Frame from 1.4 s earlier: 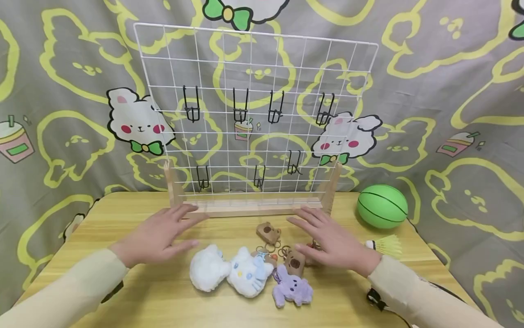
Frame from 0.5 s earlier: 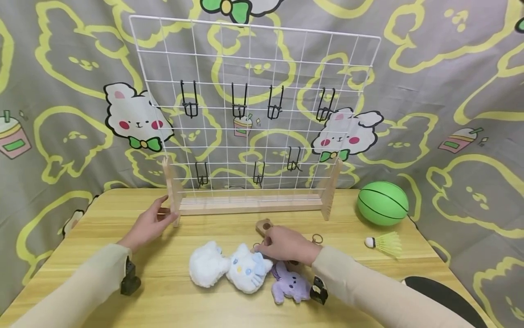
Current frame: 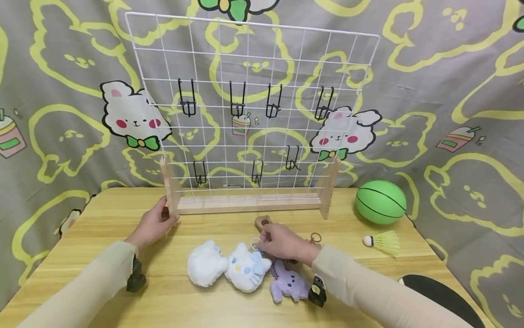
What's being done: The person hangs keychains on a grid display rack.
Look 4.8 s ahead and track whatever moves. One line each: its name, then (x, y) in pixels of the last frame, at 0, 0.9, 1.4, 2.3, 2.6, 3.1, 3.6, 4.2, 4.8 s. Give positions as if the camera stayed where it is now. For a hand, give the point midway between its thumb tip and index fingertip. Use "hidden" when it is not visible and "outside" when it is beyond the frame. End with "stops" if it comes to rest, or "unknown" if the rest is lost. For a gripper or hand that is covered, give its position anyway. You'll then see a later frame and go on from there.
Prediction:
white Hello Kitty plush keychain: (247, 269) (248, 264) (234, 237) (179, 152) (183, 147) (191, 147) stops
right hand: (258, 248) (251, 230) (236, 203) (184, 107) (185, 106) (189, 110) (201, 127) (225, 202) (222, 265)

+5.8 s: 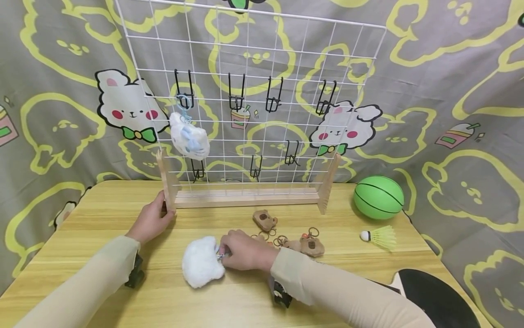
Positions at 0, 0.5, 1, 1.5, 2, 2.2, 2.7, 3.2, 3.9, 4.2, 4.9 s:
white Hello Kitty plush keychain: (202, 262) (204, 261) (207, 260) (209, 259) (215, 255) (217, 253) (229, 243) (231, 214) (231, 151) (229, 139) (230, 137)
right hand: (222, 263) (228, 264) (227, 257) (229, 255) (233, 243) (235, 240) (237, 224) (241, 192) (244, 122) (242, 108) (240, 111)

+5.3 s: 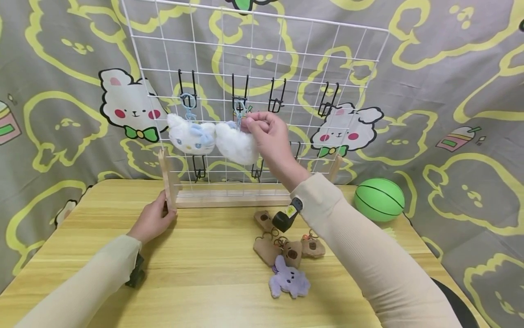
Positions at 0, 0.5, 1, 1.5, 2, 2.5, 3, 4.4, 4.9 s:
brown capybara plush keychain: (265, 251) (265, 251) (265, 251) (265, 251) (265, 251) (264, 251) (264, 251) (296, 183) (288, 147)
right hand: (246, 119) (256, 133) (267, 174) (275, 223) (269, 237) (270, 238) (270, 226) (290, 145) (289, 102)

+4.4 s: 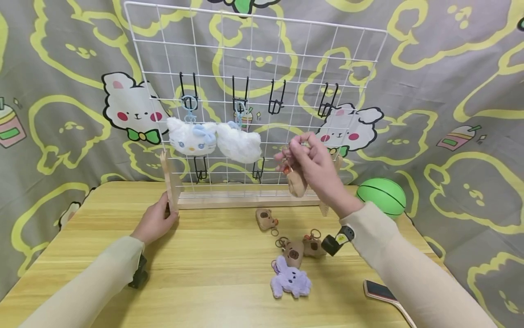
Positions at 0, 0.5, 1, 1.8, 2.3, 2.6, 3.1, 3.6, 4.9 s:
brown capybara plush keychain: (296, 182) (288, 147) (278, 147) (276, 140) stops
right hand: (290, 145) (289, 103) (284, 112) (296, 131) (307, 156) (303, 190) (288, 231) (282, 244) (287, 239)

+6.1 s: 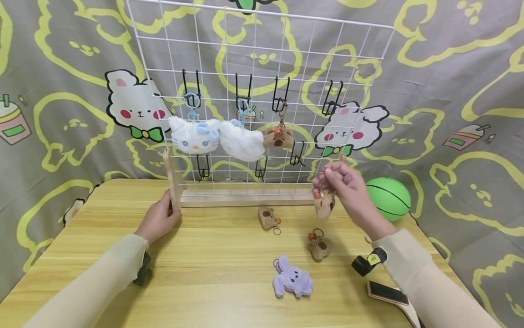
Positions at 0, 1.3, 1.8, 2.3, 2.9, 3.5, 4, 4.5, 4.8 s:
brown capybara plush keychain: (325, 204) (330, 145) (329, 141) (325, 138) stops
brown capybara plush keychain: (268, 218) (268, 218) (268, 218) (268, 218) (268, 218) (268, 216) (258, 221) (256, 220) (254, 220)
right hand: (324, 172) (346, 112) (350, 118) (352, 145) (300, 205) (272, 218) (267, 223) (259, 221) (258, 221)

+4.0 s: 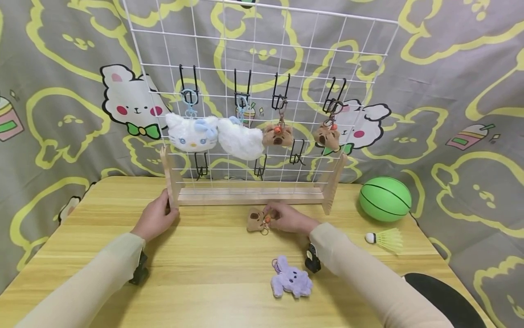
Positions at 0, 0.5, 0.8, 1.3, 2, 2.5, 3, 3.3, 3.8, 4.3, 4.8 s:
brown capybara plush keychain: (257, 220) (254, 220) (252, 220) (256, 220) (258, 219) (239, 231) (220, 221) (203, 217) (196, 207) (202, 205) (199, 204)
right hand: (266, 222) (258, 221) (257, 220) (264, 221) (264, 211) (248, 209) (223, 198) (210, 187) (201, 179) (203, 182) (209, 185)

